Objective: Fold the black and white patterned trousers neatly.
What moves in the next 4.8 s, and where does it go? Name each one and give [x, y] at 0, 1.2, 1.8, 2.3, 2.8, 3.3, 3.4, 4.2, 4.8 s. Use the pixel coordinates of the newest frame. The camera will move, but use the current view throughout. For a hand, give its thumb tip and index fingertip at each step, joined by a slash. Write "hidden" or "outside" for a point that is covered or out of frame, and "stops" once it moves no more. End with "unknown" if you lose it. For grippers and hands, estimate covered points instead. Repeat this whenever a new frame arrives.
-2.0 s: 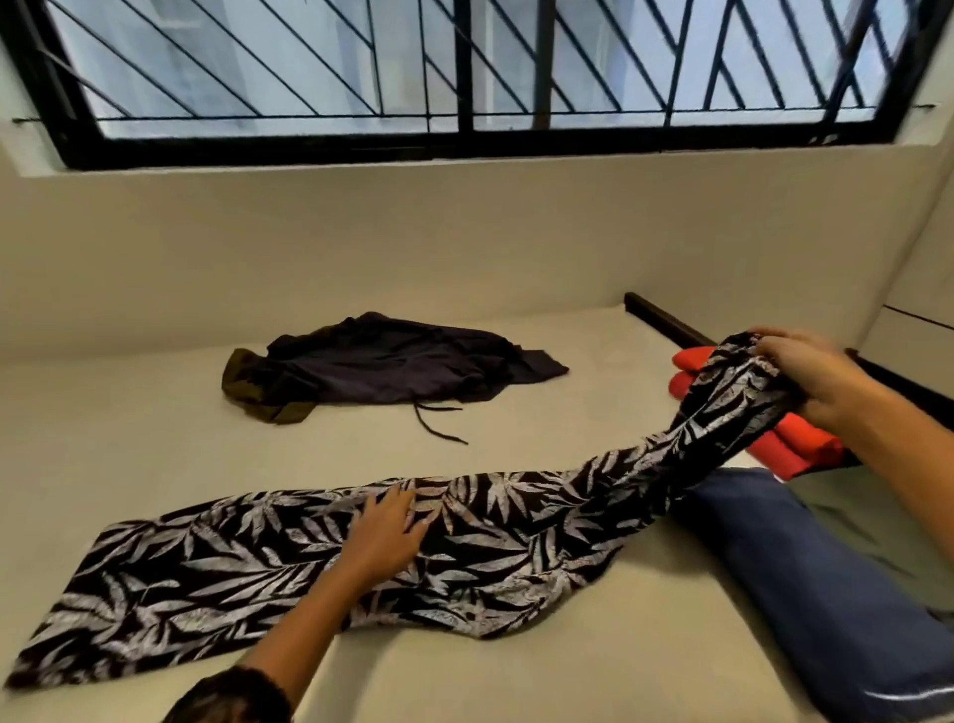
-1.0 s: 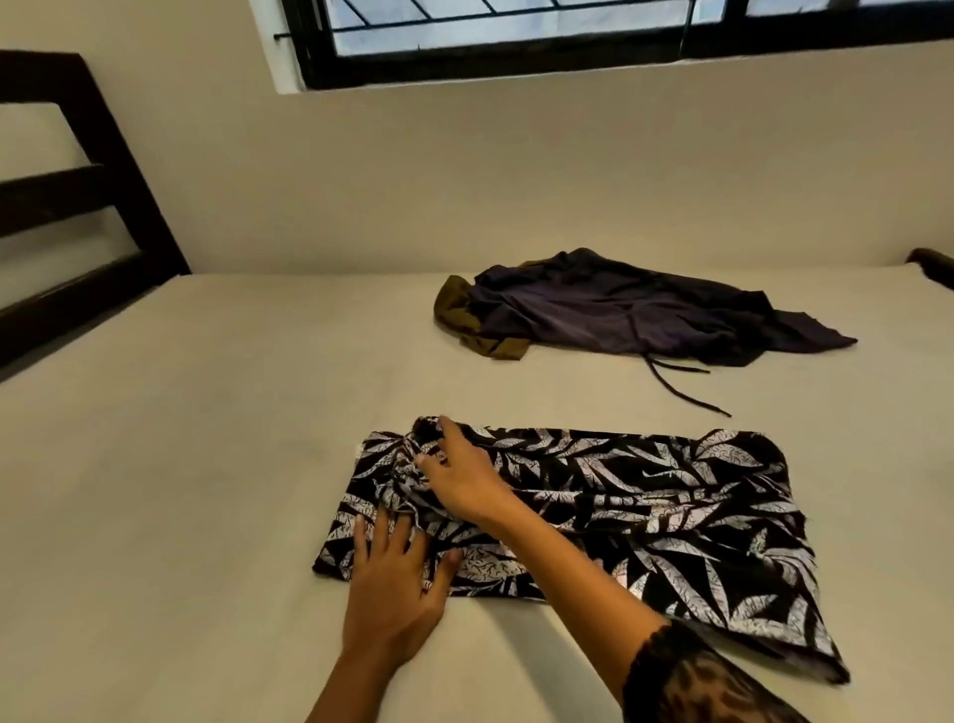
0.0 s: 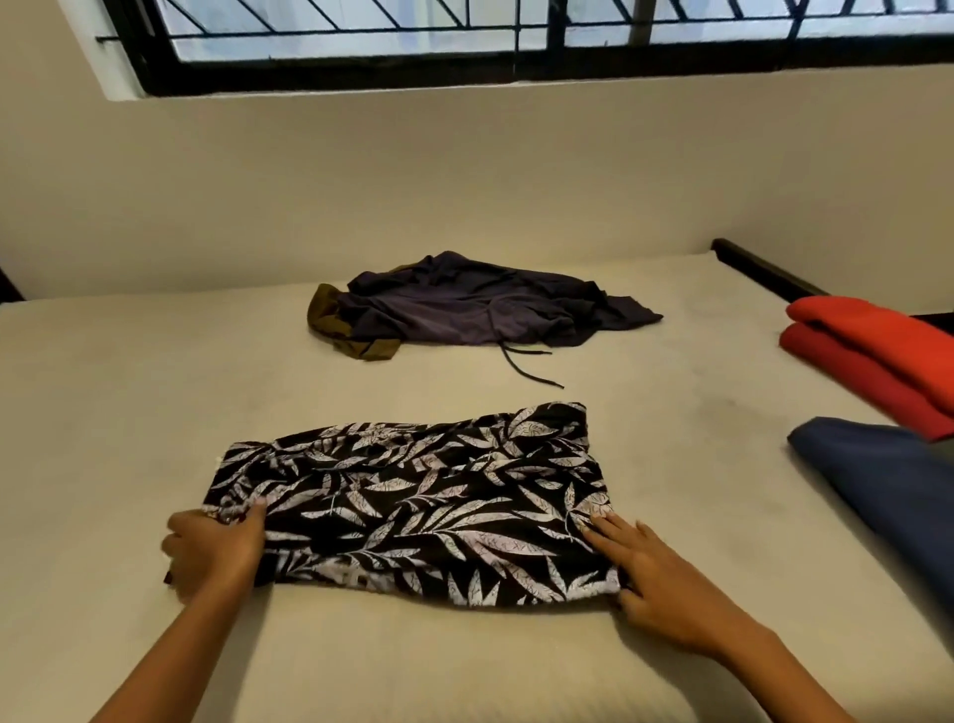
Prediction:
black and white patterned trousers: [417, 510] [467, 533] [423, 490] [407, 503] [432, 500] [434, 511] [433, 510] [441, 530] [445, 543]
left hand: [261, 504]/[201, 528] [571, 383]/[560, 399] [542, 359]/[538, 372] [573, 378]/[564, 381] [576, 383]/[557, 401] [590, 397]/[570, 419] [596, 392]/[577, 408] [435, 428]/[424, 426] [434, 504]/[432, 462]
right hand: [589, 593]/[570, 514] [589, 453]/[586, 441] [628, 499]/[620, 509] [649, 569]/[681, 582] [689, 587]/[693, 603] [597, 614]/[581, 528] [590, 631]/[557, 545] [450, 514]/[443, 450] [409, 531]/[423, 449]

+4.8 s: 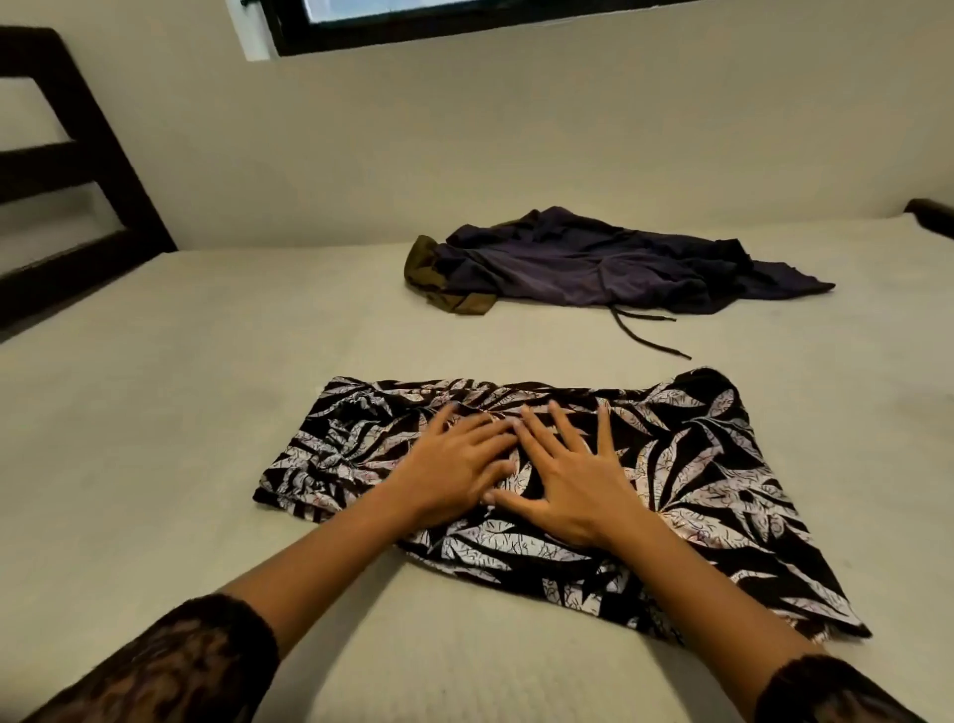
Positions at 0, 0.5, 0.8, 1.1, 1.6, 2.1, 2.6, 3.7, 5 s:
black and white patterned trousers: [529, 514] [533, 500] [519, 478] [534, 492] [570, 497] [539, 485] [454, 469] [445, 472] [501, 502]
left hand: [520, 467]/[522, 422] [452, 470]/[447, 404] [641, 613]/[626, 470] [729, 687]/[700, 503] outside/[816, 513] [816, 534]/[784, 490] [424, 457]/[452, 474] [558, 483]/[563, 436] [583, 504]/[637, 493]
right hand: [489, 491]/[513, 404] [630, 482]/[643, 413] [719, 501]/[740, 439] [748, 529]/[718, 447] [814, 530]/[789, 478] [738, 437]/[754, 394] [492, 341]/[512, 296] [580, 512]/[574, 507] [683, 396]/[659, 397]

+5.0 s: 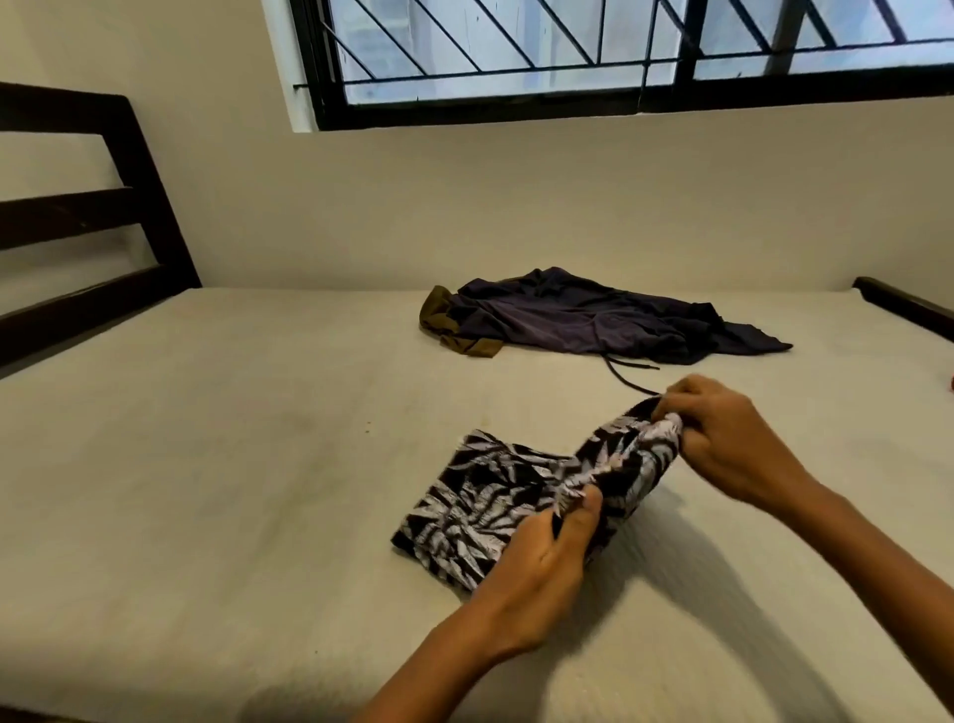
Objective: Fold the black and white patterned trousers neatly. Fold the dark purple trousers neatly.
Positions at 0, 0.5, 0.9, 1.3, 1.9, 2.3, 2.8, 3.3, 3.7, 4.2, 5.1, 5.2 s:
black and white patterned trousers: [529, 492] [468, 519] [480, 511] [482, 496] [719, 429] outside outside outside stops
dark purple trousers: [589, 319] [589, 319] [589, 319] [589, 319] [589, 319] [589, 319] [589, 319] [589, 319] [589, 319] [596, 318] [830, 430] [858, 569]
left hand: [595, 483]/[632, 483] [409, 475]/[354, 477] [525, 529]/[474, 461] [530, 566]/[497, 472] [657, 410]/[676, 368] [898, 484]/outside outside [775, 469]/[754, 415] [605, 355]/[603, 332] [578, 333]/[575, 339] [770, 72]/[727, 74] [885, 160]/[817, 155]
right hand: [665, 420]/[646, 423] [495, 496]/[490, 443] [489, 474]/[481, 435] [568, 545]/[524, 457] [729, 424]/[706, 390] outside outside [821, 437]/[828, 411] [647, 351]/[643, 320] [650, 365]/[641, 352] outside outside

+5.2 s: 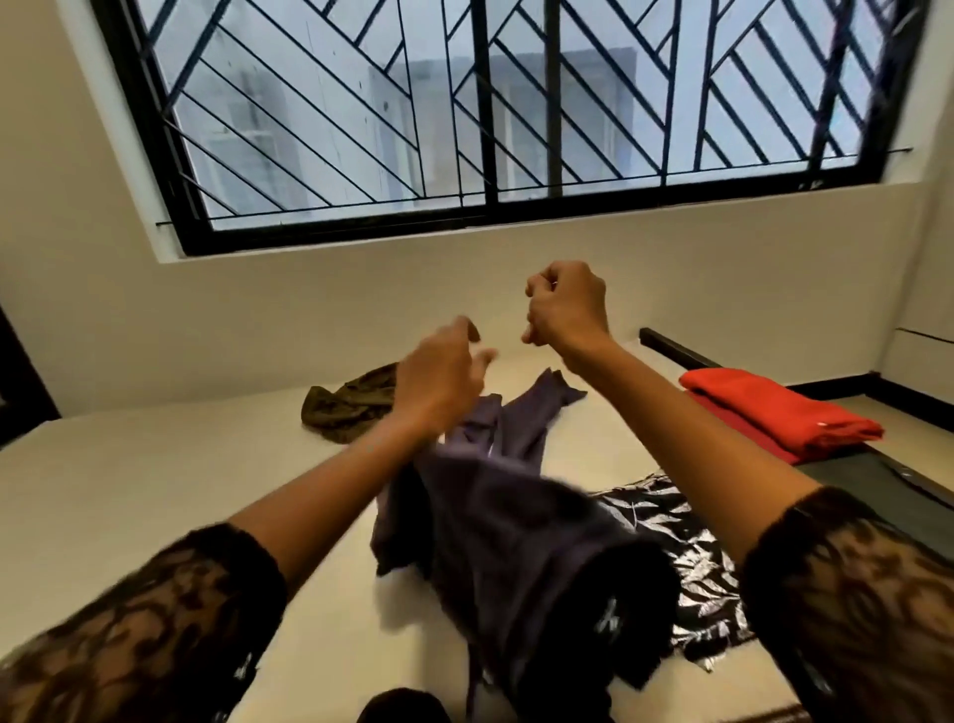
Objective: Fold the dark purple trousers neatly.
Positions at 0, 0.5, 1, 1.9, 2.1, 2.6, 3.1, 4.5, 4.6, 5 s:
dark purple trousers: [522, 552] [470, 587] [487, 573] [464, 441] [433, 443] [446, 324] [420, 260] [271, 306] [298, 287] [383, 156]
left hand: [493, 344]/[472, 337] outside/[557, 681] [513, 568]/[520, 549] [343, 263]/[358, 229] [268, 295]/[278, 272] [221, 140]/[210, 118] outside outside outside outside
right hand: [537, 277]/[528, 299] [544, 581]/[528, 578] [535, 612]/[546, 543] [546, 350]/[535, 341] [625, 312]/[614, 309] [681, 159]/[663, 167] outside [356, 318]/[352, 291] [422, 272]/[413, 264] outside

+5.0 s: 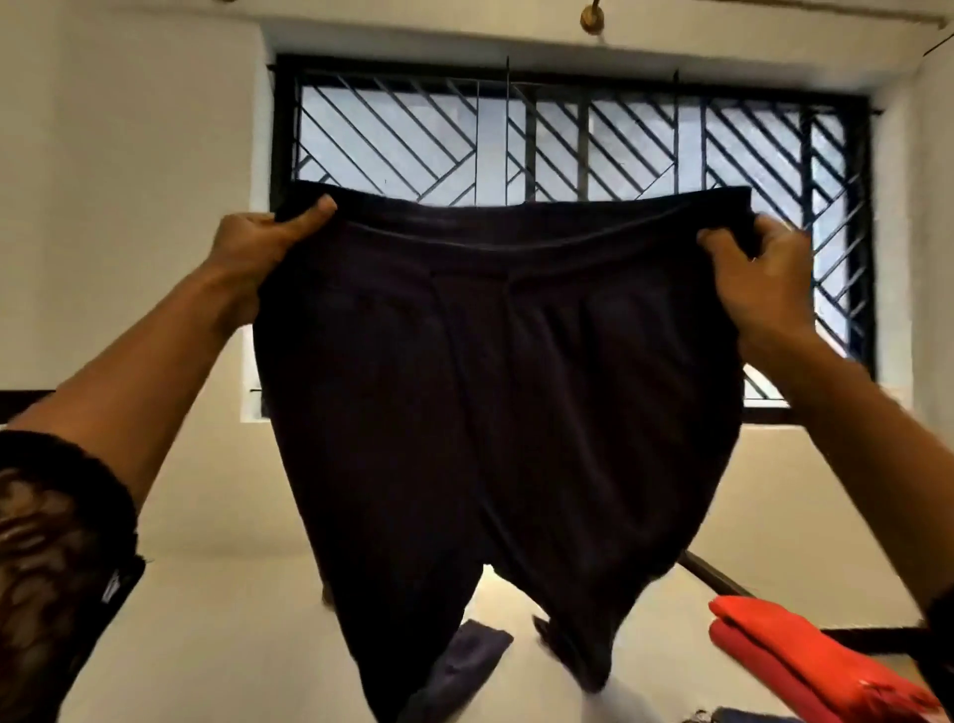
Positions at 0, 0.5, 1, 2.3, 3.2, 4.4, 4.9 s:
dark purple trousers: [499, 432] [513, 575] [521, 571] [528, 430] [493, 424] [513, 440] [487, 525]
left hand: [337, 201]/[338, 238] [400, 405]/[404, 413] [497, 360]/[510, 360] [506, 140]/[463, 102] [478, 152]/[435, 116] [455, 174]/[407, 168] [312, 365]/[295, 364]
right hand: [697, 224]/[692, 228] [591, 398]/[610, 411] [504, 345]/[498, 361] [617, 477]/[589, 451] [515, 497]/[524, 506] [565, 533]/[569, 523] [621, 523]/[605, 517]

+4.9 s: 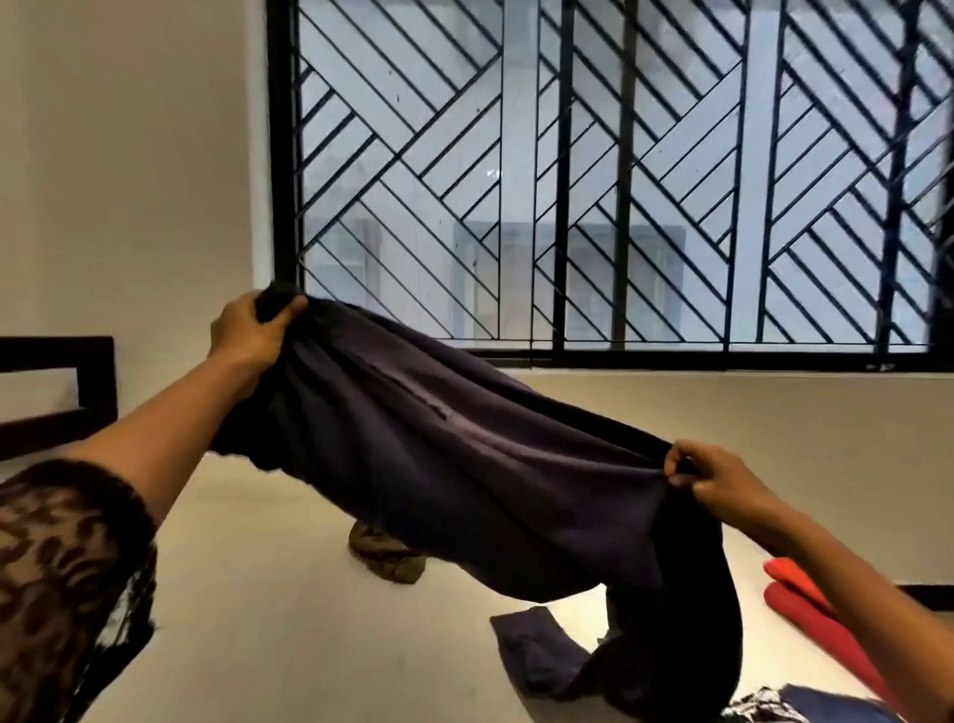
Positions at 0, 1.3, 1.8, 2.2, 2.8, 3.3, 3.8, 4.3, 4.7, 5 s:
dark purple trousers: [529, 492] outside outside [452, 707] [435, 716] [436, 702] outside outside outside outside
left hand: [308, 296]/[289, 296] outside/[382, 678] outside [431, 667]/[440, 654] [425, 701]/[430, 642] [432, 701]/[434, 660] [434, 687]/[440, 644] [452, 713]/[464, 688] outside/[486, 721] outside
right hand: [690, 488]/[673, 483] [478, 647]/[465, 612] outside/[511, 660] [532, 640]/[506, 614] outside/[497, 697] [492, 614]/[497, 611] outside [583, 668]/[593, 662] [643, 717]/[654, 710] [600, 710]/[622, 639]

